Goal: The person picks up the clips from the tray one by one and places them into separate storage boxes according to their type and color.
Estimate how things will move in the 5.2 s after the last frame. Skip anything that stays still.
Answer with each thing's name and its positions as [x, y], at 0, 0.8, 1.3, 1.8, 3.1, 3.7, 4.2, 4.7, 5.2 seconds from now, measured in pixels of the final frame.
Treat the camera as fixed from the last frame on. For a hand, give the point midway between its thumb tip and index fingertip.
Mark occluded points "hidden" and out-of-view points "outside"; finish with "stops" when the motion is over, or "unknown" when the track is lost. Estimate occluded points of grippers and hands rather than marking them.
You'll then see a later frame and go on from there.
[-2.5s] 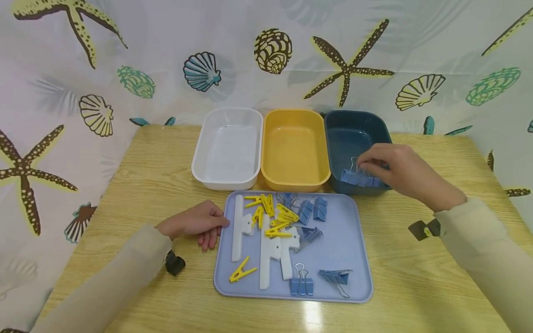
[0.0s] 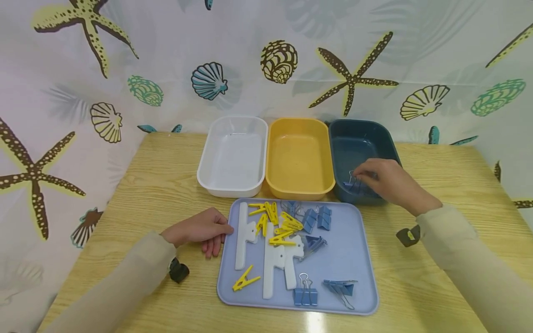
right hand: [353, 178] [349, 178] [348, 176] [348, 175] [374, 173] [371, 176] [369, 175] [374, 168] [375, 167]

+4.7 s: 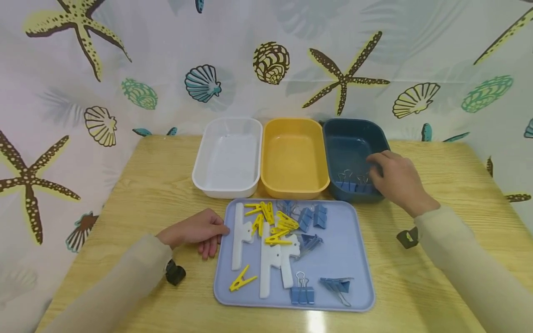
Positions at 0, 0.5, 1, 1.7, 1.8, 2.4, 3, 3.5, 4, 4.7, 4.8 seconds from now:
right hand: [367, 166] [368, 165] [364, 167] [360, 176] [360, 178] [356, 193] [351, 204] [346, 213] [339, 230] [332, 256] [331, 262]

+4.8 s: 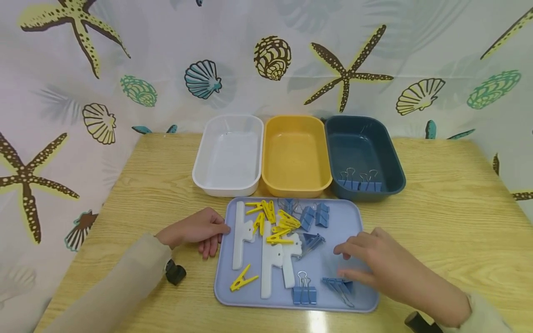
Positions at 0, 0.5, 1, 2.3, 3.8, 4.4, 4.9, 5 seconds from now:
blue binder clip: [338, 285] [338, 285] [336, 277] [340, 265] [344, 258] [343, 268] stops
right hand: [334, 262] [333, 279] [334, 275] [347, 270] [352, 255] [347, 256] [340, 248] [339, 248]

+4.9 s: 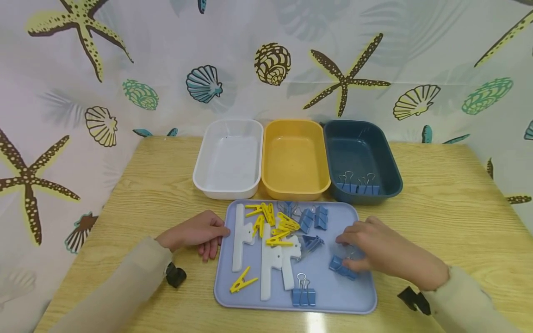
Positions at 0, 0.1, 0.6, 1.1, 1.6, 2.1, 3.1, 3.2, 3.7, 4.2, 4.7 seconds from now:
blue binder clip: [343, 267] [343, 267] [343, 266] [344, 267] [344, 267] [346, 268] [356, 248] [358, 247] [368, 235] [372, 226] [377, 213]
right hand: [338, 250] [338, 250] [339, 248] [344, 245] [346, 247] [347, 251] [357, 235] [359, 232] [370, 221] [374, 213] [381, 202]

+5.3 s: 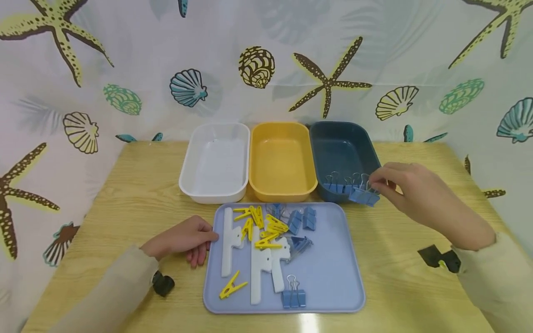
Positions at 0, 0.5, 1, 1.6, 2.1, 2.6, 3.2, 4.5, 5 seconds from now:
blue binder clip: [364, 196] [363, 186] [362, 179] [363, 176] [362, 174] [361, 169] [360, 167] [353, 172] [350, 178]
right hand: [369, 188] [368, 178] [366, 171] [367, 167] [363, 163] [364, 159] [363, 156] [355, 160] [352, 165]

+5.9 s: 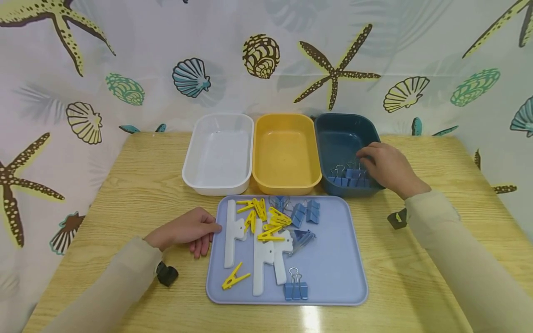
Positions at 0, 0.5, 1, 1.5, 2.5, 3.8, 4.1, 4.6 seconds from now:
right hand: [358, 159] [360, 159] [362, 162] [364, 166] [357, 176] [342, 196] [337, 202] [327, 212]

